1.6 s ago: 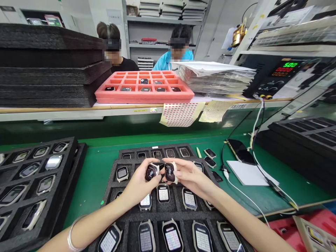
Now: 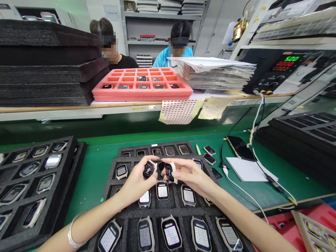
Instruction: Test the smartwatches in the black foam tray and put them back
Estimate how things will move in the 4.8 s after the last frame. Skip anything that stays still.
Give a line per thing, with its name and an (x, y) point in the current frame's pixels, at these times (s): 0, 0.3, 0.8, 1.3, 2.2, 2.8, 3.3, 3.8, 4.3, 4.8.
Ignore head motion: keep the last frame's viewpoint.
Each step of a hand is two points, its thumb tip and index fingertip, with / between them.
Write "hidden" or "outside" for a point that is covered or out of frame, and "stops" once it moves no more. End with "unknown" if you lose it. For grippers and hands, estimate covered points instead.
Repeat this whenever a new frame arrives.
silver smartwatch body: (170, 172) (171, 173) (171, 167) (174, 166) (180, 169) hidden hidden hidden hidden hidden
silver smartwatch body: (161, 168) (161, 168) (161, 168) (161, 168) (161, 168) (159, 164) (169, 165) (169, 165) (167, 164) (165, 163)
left hand: (155, 174)/(159, 160) (154, 172)/(158, 159) (152, 161)/(156, 155) (154, 165)/(158, 156) (155, 166)/(155, 155) (153, 169)/(154, 157) (155, 168)/(154, 155) (155, 172)/(156, 156) stops
right hand: (172, 174)/(162, 160) (173, 174)/(163, 160) (174, 163)/(166, 152) (174, 165)/(168, 150) (175, 173)/(170, 163) (158, 164)/(159, 165) (165, 156)/(159, 157) (167, 153)/(161, 154) (165, 161)/(159, 148) (169, 162)/(161, 153)

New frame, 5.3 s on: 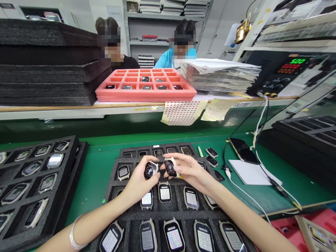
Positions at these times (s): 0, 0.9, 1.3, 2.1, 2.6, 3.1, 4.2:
left hand: (157, 173)/(158, 161) (156, 176)/(159, 165) (157, 175)/(159, 164) (160, 170)/(156, 154) (152, 161)/(156, 155) (156, 167)/(157, 156) (161, 171)/(159, 158)
right hand: (174, 168)/(165, 156) (174, 172)/(164, 163) (174, 172)/(165, 163) (173, 166)/(163, 157) (169, 176)/(164, 151) (167, 175)/(166, 155) (175, 167)/(165, 153)

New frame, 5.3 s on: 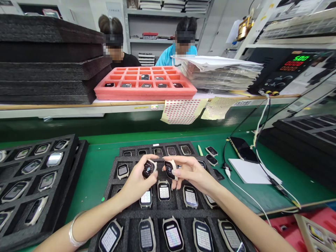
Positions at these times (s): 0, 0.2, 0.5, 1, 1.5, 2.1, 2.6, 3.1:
left hand: (154, 172)/(158, 158) (154, 172)/(159, 160) (155, 173)/(158, 160) (155, 173)/(159, 161) (159, 169)/(157, 154) (154, 165)/(158, 152) (155, 171)/(159, 155) (160, 165)/(159, 157)
right hand: (172, 171)/(162, 157) (172, 171)/(162, 158) (172, 171)/(162, 158) (172, 171)/(162, 158) (172, 166)/(162, 155) (172, 162)/(165, 150) (173, 160)/(167, 152) (176, 157)/(167, 151)

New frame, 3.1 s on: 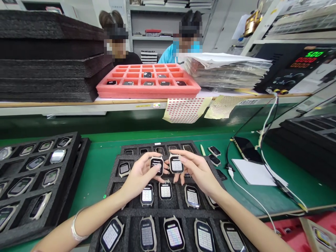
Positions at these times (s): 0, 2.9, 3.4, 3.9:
silver smartwatch body: (156, 166) hidden hidden (126, 167)
silver smartwatch body: (176, 164) hidden (245, 171) (179, 163)

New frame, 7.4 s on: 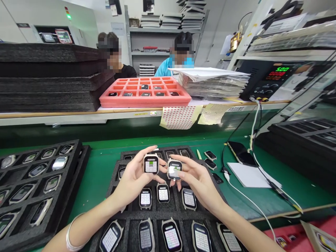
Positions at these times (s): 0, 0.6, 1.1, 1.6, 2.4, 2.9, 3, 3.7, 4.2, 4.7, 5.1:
silver smartwatch body: (151, 165) (151, 165) (150, 165) (150, 165) (149, 166) (144, 165) (144, 166) (143, 173) stops
silver smartwatch body: (174, 169) (174, 169) (177, 174) (173, 173) (173, 172) (161, 165) (161, 167) (159, 171) stops
silver smartwatch body: (122, 172) (122, 172) (122, 172) (122, 172) (122, 172) (122, 172) (122, 172) (122, 172) (124, 172) (123, 168) (138, 168)
left hand: (158, 169)/(158, 147) (161, 169)/(158, 148) (160, 168)/(158, 152) (158, 168)/(158, 152) (160, 173)/(156, 150) (154, 172)/(148, 148) (151, 172)/(149, 152) (128, 173)/(135, 164) (126, 176)/(128, 170) (129, 171)/(130, 161) (147, 173)/(146, 156)
right hand: (176, 171)/(170, 156) (175, 179)/(171, 154) (177, 169)/(170, 161) (176, 180)/(169, 157) (172, 180)/(168, 157) (162, 174)/(157, 157) (162, 172)/(156, 161) (178, 173)/(175, 167) (170, 173)/(169, 165) (169, 174)/(170, 165) (178, 178)/(178, 173)

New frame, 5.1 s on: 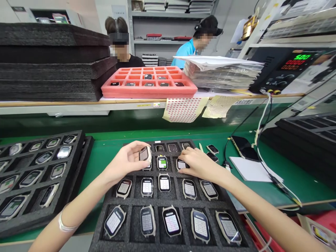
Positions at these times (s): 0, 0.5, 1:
silver smartwatch body: (182, 165) (188, 153) (180, 159)
left hand: (151, 163)/(150, 147) (155, 172)/(161, 145) (155, 151)/(159, 146)
right hand: (180, 170)/(180, 164) (192, 148)/(182, 145) (177, 161)/(176, 149)

